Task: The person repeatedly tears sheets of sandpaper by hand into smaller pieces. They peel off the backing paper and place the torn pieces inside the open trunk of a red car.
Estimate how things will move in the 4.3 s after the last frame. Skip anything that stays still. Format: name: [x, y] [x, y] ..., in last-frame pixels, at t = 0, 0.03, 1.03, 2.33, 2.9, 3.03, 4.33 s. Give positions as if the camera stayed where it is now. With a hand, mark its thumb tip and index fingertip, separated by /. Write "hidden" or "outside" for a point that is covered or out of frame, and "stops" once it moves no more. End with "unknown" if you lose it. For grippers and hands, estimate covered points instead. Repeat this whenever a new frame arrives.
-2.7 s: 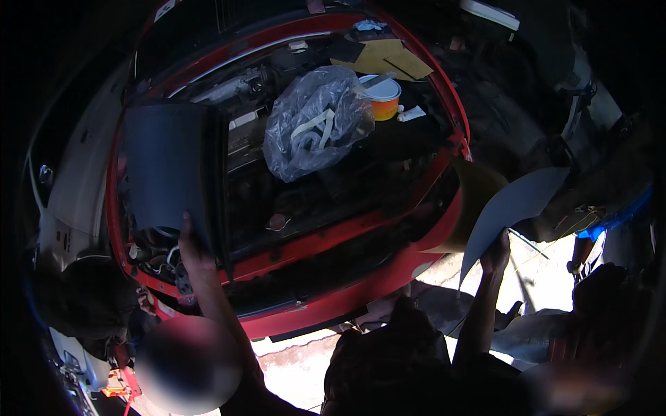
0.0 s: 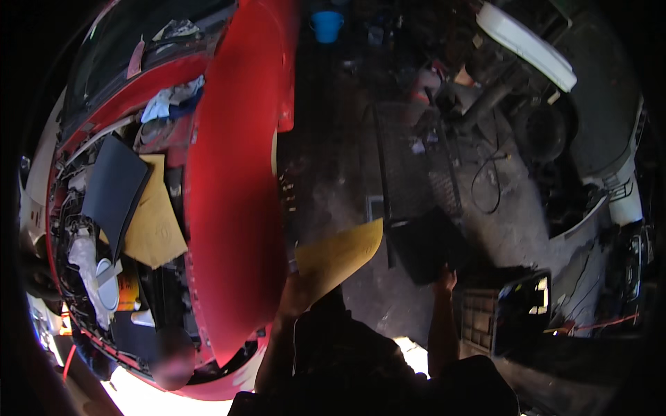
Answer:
whole gray sandpaper sheet with yellow backing: [337, 258] [339, 247] [319, 38] outside outside outside [309, 4]
gray sandpaper sheet with yellow backing: [429, 245] [430, 245] [346, 64] outside [359, 3] outside [320, 2]
red car door: [260, 42] [260, 42] [260, 42] [260, 42] [265, 47] [271, 48] [375, 39]
left hand: [318, 287]/[321, 278] [323, 273]/[326, 266] [320, 35]/[324, 43] outside outside outside outside
right hand: [436, 275]/[440, 266] [439, 270]/[445, 261] [365, 53]/[359, 54] outside outside outside outside

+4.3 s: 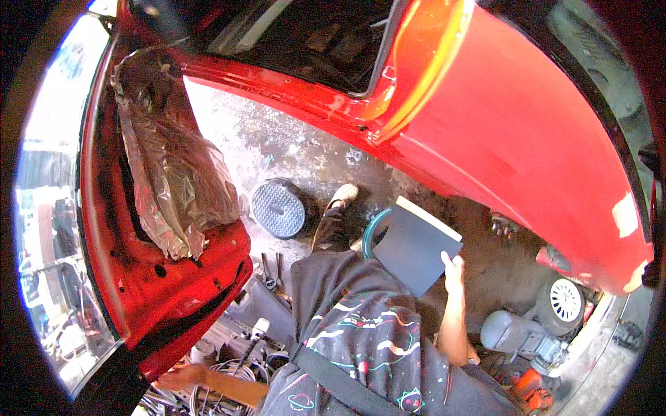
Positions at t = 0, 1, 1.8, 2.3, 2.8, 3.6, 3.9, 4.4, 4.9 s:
whole gray sandpaper sheet with yellow backing: [429, 218] [331, 140] [341, 103] [347, 82] [350, 104] [333, 117] [337, 117] [339, 116] [309, 99]
gray sandpaper sheet with yellow backing: [414, 251] [312, 144] [303, 115] [320, 106] [327, 115] [304, 123] [310, 125] [316, 122] [319, 97]
red car door: [151, 198] [143, 199] [149, 229] [150, 223] [139, 222] [123, 193] [122, 191] [121, 186] [119, 182]
left hand: [153, 356]/[153, 343] [134, 316]/[140, 306] [109, 359]/[110, 339] [108, 356]/[110, 341] [107, 337]/[112, 327] [134, 309]/[141, 306] unknown
right hand: [444, 254]/[443, 255] [329, 131]/[326, 124] [320, 87]/[320, 85] [335, 80]/[332, 77] [344, 92]/[341, 86] [322, 101]/[321, 94] [326, 103]/[325, 95] [331, 101]/[329, 93] [344, 78]/[346, 76]

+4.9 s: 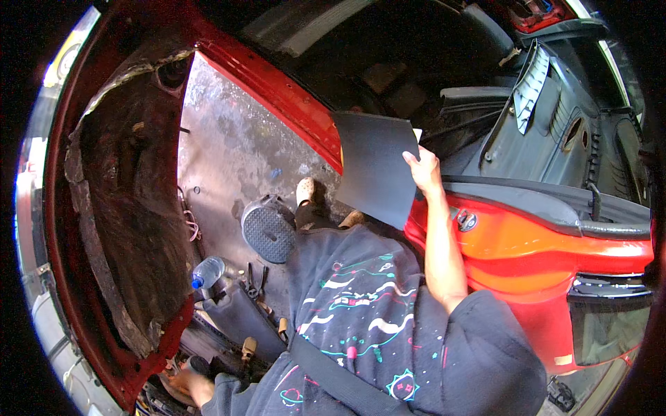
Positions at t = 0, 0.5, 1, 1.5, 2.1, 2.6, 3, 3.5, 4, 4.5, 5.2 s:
whole gray sandpaper sheet with yellow backing: [346, 137] [314, 112] [376, 125] [381, 122] [453, 98] stops
gray sandpaper sheet with yellow backing: [375, 166] [363, 146] [514, 152] [504, 155] [432, 105] [437, 146] [502, 176] [535, 223] [552, 280] [538, 277] [538, 246]
red car door: [109, 213] [101, 140] stops
left hand: [222, 336]/[224, 334] [290, 134]/[309, 139] [352, 106]/[358, 101] [363, 109]/[367, 103] [402, 182]/[439, 155] [390, 92]/[425, 120] [502, 149]/[494, 128] [526, 214]/[522, 166] [545, 265]/[548, 218] [544, 240]/[547, 197] [548, 154]/[543, 161]
right hand: [408, 156]/[409, 149] [409, 149]/[404, 143] [516, 182]/[509, 176] [507, 188]/[500, 179] [476, 133]/[460, 131] [467, 169]/[467, 150] [505, 200]/[513, 188] [570, 223]/[566, 213] [584, 270]/[582, 263] [579, 253]/[574, 252] [581, 230]/[584, 229]

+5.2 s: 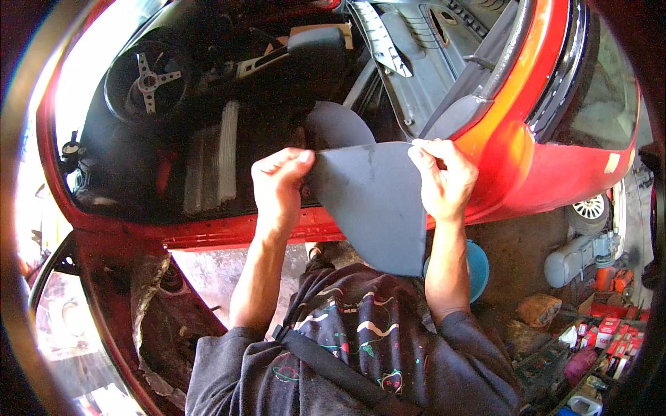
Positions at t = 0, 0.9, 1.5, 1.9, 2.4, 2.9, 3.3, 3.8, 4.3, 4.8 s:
gray sandpaper sheet with yellow backing: [373, 203] [402, 193] [413, 161] [386, 154] [321, 199] [277, 241] [341, 235] [377, 232] [353, 239] [287, 228]
left hand: [309, 148]/[319, 151] [362, 182]/[357, 189] [362, 190]/[363, 192] [341, 221]/[342, 220] [266, 225]/[266, 221] [269, 220]/[267, 219] [330, 209]/[324, 208] [369, 203]/[362, 202] [331, 213]/[329, 206] [242, 177]/[252, 185]
right hand: [413, 147]/[416, 143] [470, 125]/[469, 129] [485, 97]/[483, 104] [452, 92]/[452, 97] [392, 168]/[399, 147] [284, 235]/[285, 230] [350, 228]/[353, 232] [390, 249]/[400, 253] [387, 265]/[393, 270] [328, 274]/[337, 270]

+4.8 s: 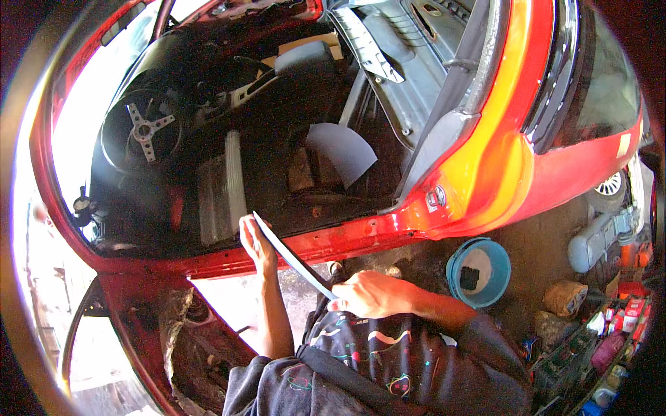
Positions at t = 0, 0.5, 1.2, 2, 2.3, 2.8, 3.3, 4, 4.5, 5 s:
gray sandpaper sheet with yellow backing: [295, 260] [334, 259] [349, 267] [344, 279] [344, 281] [339, 275] [343, 259] [344, 264] [352, 260] [353, 253]
left hand: [248, 215]/[258, 220] [278, 181]/[295, 188] [336, 207]/[323, 184] [326, 192]/[321, 198] [325, 198]/[314, 208] [288, 225]/[299, 204] [292, 226]/[279, 211] [290, 273]/[290, 238] [285, 265]/[286, 241] [277, 291]/[275, 250]
right hand: [336, 301]/[345, 295] [353, 281]/[353, 268] [341, 201]/[337, 176] [330, 194]/[352, 196] [326, 200]/[349, 200] [381, 203]/[387, 197] [398, 210]/[389, 198] [420, 241]/[407, 219] [414, 230]/[404, 212] [416, 252]/[409, 220]

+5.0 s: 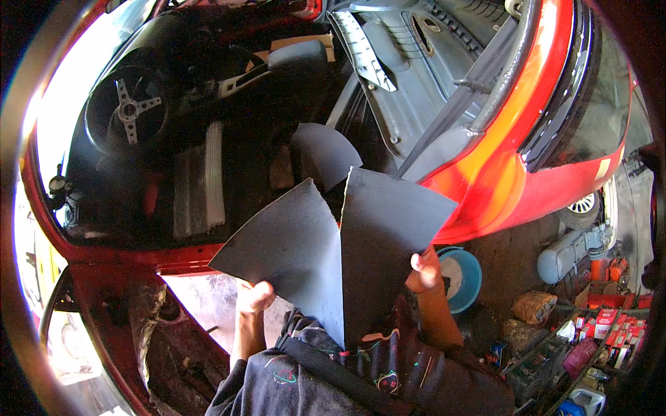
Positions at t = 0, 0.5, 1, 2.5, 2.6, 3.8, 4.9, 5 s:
gray sandpaper sheet with yellow backing: [349, 255] [402, 262] [405, 244] [295, 208] [292, 211] [294, 192] [248, 217] [246, 217]
half sheet of gray sandpaper: hidden hidden [305, 247] [252, 185] stops
left hand: [270, 292]/[268, 249] [265, 293]/[259, 266] [303, 284]/[301, 258] [277, 223]/[276, 212] [279, 228]/[273, 213] [269, 232]/[248, 191] [234, 207]/[222, 206] [232, 207]/[221, 208]
right hand: [409, 256]/[402, 225] [438, 261]/[434, 237] [417, 277]/[411, 257] [307, 222]/[322, 209] [289, 239]/[313, 196] [308, 209]/[301, 181] [257, 193]/[260, 185] [255, 190]/[258, 181]

